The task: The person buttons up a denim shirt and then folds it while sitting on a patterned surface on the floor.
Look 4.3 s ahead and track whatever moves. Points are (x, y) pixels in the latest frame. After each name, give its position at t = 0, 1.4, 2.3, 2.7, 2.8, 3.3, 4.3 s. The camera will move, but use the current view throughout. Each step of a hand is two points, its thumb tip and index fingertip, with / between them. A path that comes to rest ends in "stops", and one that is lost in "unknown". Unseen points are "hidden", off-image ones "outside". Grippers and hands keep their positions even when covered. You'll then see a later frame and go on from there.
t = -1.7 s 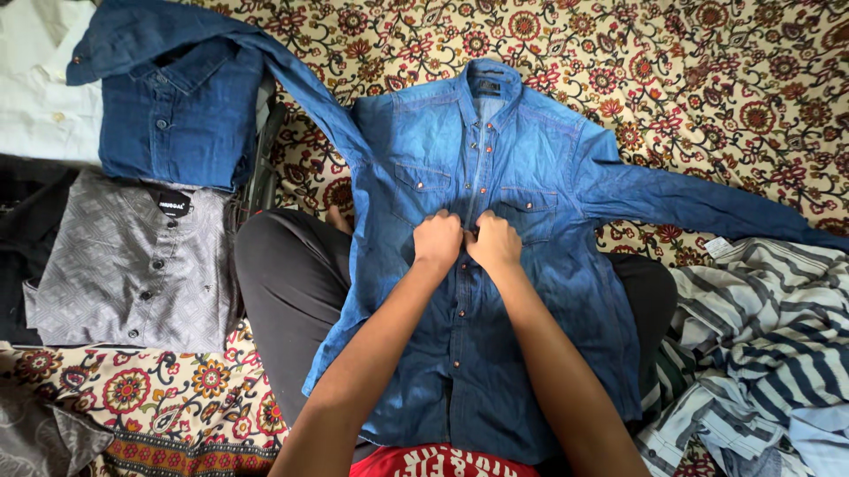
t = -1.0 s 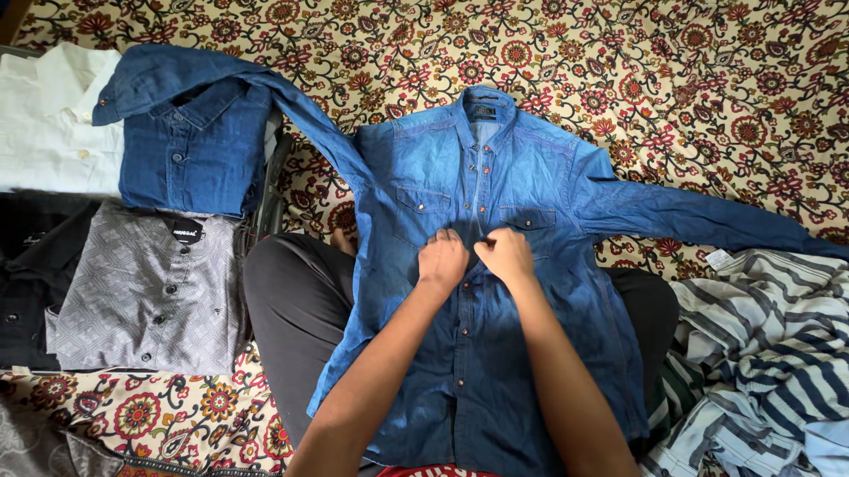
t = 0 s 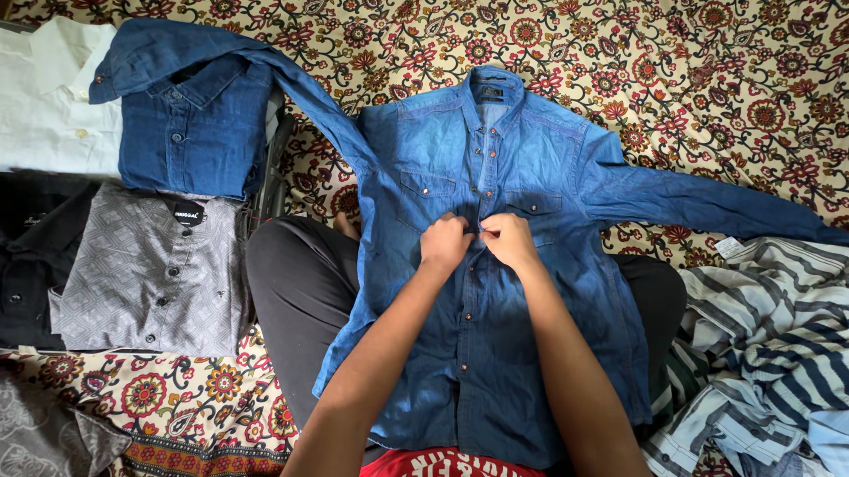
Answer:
left hand: (469, 235)/(463, 229) (465, 228)/(461, 224) (476, 226)/(472, 215) stops

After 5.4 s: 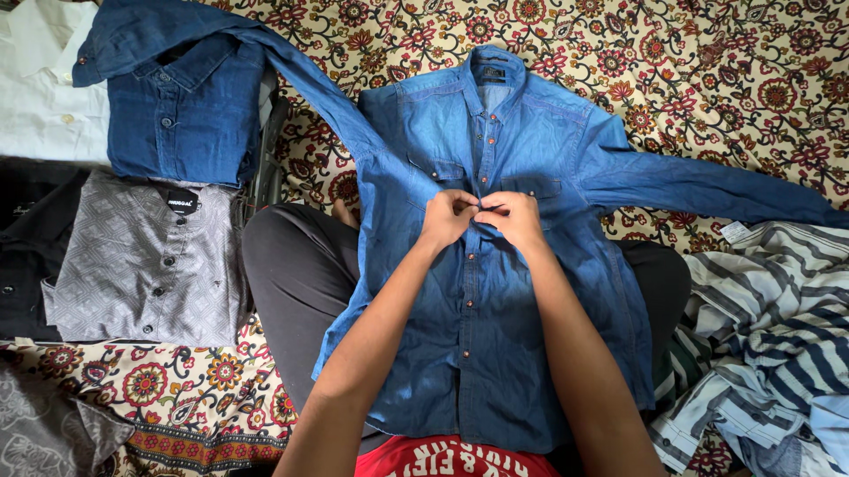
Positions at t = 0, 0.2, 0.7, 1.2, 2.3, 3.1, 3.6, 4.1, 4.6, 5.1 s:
faded blue denim shirt: (475, 248) (476, 247) (477, 236) (478, 260) (493, 292) (477, 271) (467, 229) stops
left hand: (474, 208)/(474, 203) (475, 209)/(474, 204) (475, 199)/(477, 193) (437, 246)/(430, 231) (341, 376)/(340, 336) (453, 282)/(446, 233) (461, 194)/(461, 185) (456, 192)/(459, 188) (455, 194)/(456, 183) (471, 183)/(468, 175)
right hand: (479, 217)/(484, 204) (479, 217)/(486, 206) (481, 205)/(489, 193) (551, 241)/(559, 233) (651, 370)/(651, 337) (557, 273)/(561, 231) (488, 184)/(490, 176) (468, 202)/(484, 191) (486, 203)/(493, 194) (486, 185)/(495, 188)

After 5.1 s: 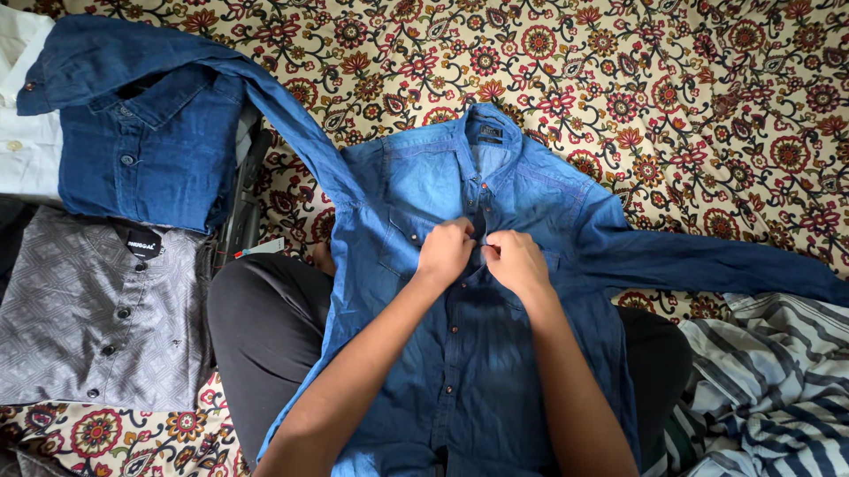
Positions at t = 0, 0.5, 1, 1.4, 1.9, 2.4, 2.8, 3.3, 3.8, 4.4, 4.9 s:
left hand: (470, 242)/(467, 233) (468, 244)/(465, 238) (472, 239)/(469, 236) (471, 239)/(470, 237) (472, 237)/(472, 233) (471, 236)/(472, 232) (470, 236)/(470, 233) (470, 235)/(470, 236) (474, 240)/(469, 238) (489, 262)/(463, 251) (471, 306)/(460, 292)
right hand: (486, 248)/(495, 252) (486, 252)/(496, 254) (482, 249)/(482, 243) (482, 246)/(482, 241) (483, 243)/(482, 243) (480, 242)/(479, 239) (480, 241)/(479, 239) (477, 241)/(478, 241) (476, 243)/(479, 244) (498, 235)/(498, 233) (494, 190)/(497, 178)

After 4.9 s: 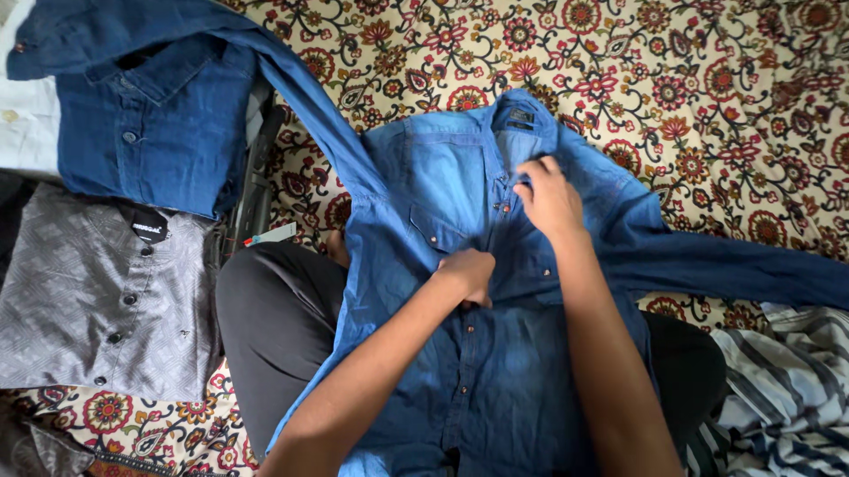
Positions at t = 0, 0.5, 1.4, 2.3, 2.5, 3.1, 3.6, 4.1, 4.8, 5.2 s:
left hand: (485, 306)/(474, 290) (498, 304)/(476, 293) (476, 225)/(477, 219) (487, 213)/(482, 212) (490, 212)/(486, 207) (496, 206)/(496, 196) (496, 208)/(496, 199) (497, 220)/(500, 200) stops
right hand: (517, 184)/(520, 171) (513, 179)/(517, 171) (491, 221)/(506, 217) (504, 224)/(513, 221) (502, 220)/(510, 214) (505, 217)/(508, 214) stops

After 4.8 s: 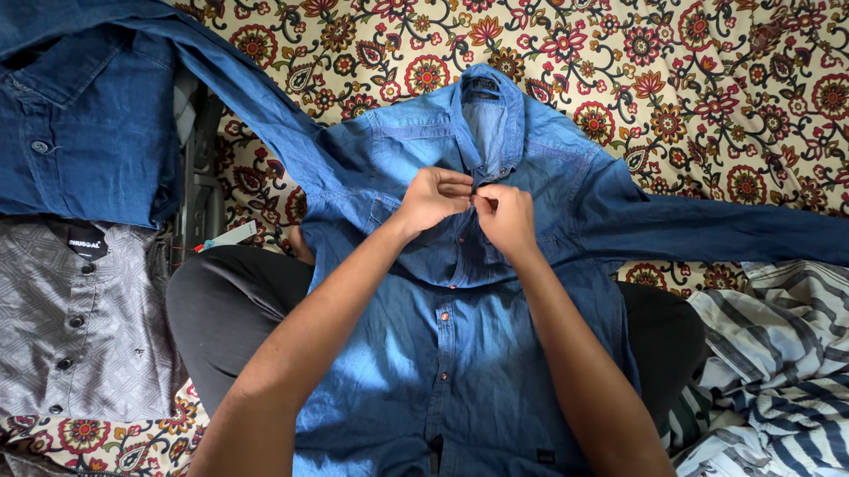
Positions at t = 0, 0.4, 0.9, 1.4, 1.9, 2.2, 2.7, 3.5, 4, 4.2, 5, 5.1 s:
left hand: (467, 205)/(469, 182) (468, 205)/(471, 183) (471, 191)/(466, 181) (480, 231)/(465, 208) (457, 257)/(458, 241) (476, 246)/(455, 234) (476, 200)/(464, 194) (483, 204)/(477, 196) (485, 203)/(479, 192) (488, 205)/(476, 197) (483, 209)/(480, 192) (482, 208)/(479, 192)
right hand: (477, 196)/(479, 196) (478, 196)/(477, 193) (475, 197)/(479, 193) (485, 176)/(487, 152) (470, 190)/(469, 175) (484, 175)/(469, 168) (510, 192)/(496, 175) (514, 181)/(501, 179) (501, 179)/(499, 172) (502, 177)/(500, 171) (489, 192)/(495, 186) (490, 192)/(496, 187)

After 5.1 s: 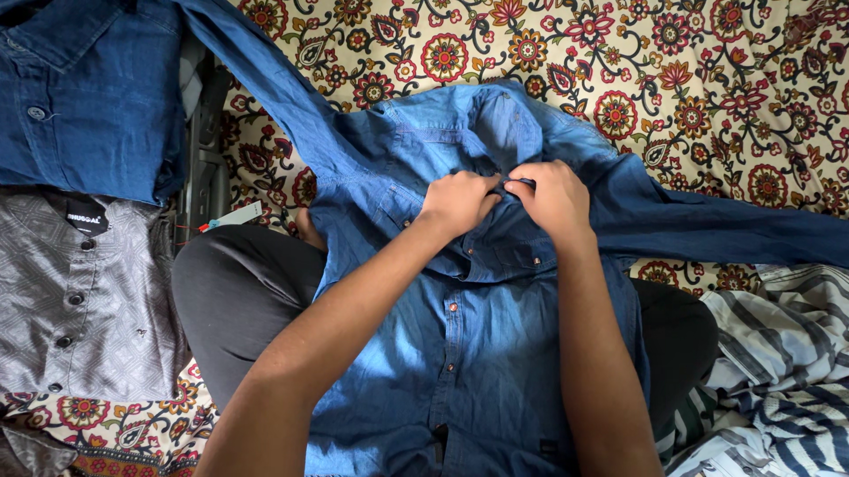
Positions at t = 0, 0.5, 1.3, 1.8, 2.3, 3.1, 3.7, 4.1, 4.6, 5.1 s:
left hand: (497, 199)/(494, 182) (494, 196)/(488, 167) (493, 195)/(489, 173) (493, 195)/(488, 178) (493, 195)/(486, 179) (493, 187)/(481, 175) (481, 178)/(478, 147) (488, 181)/(489, 139) (494, 198)/(499, 140) (501, 216)/(510, 164)
right hand: (507, 184)/(513, 178) (502, 174)/(504, 168) (502, 176)/(505, 167) (502, 178)/(504, 165) (502, 177)/(506, 165) (501, 173)/(504, 163) (511, 152)/(521, 153) (511, 158)/(518, 145) (509, 156)/(518, 139) (517, 149)/(515, 145)

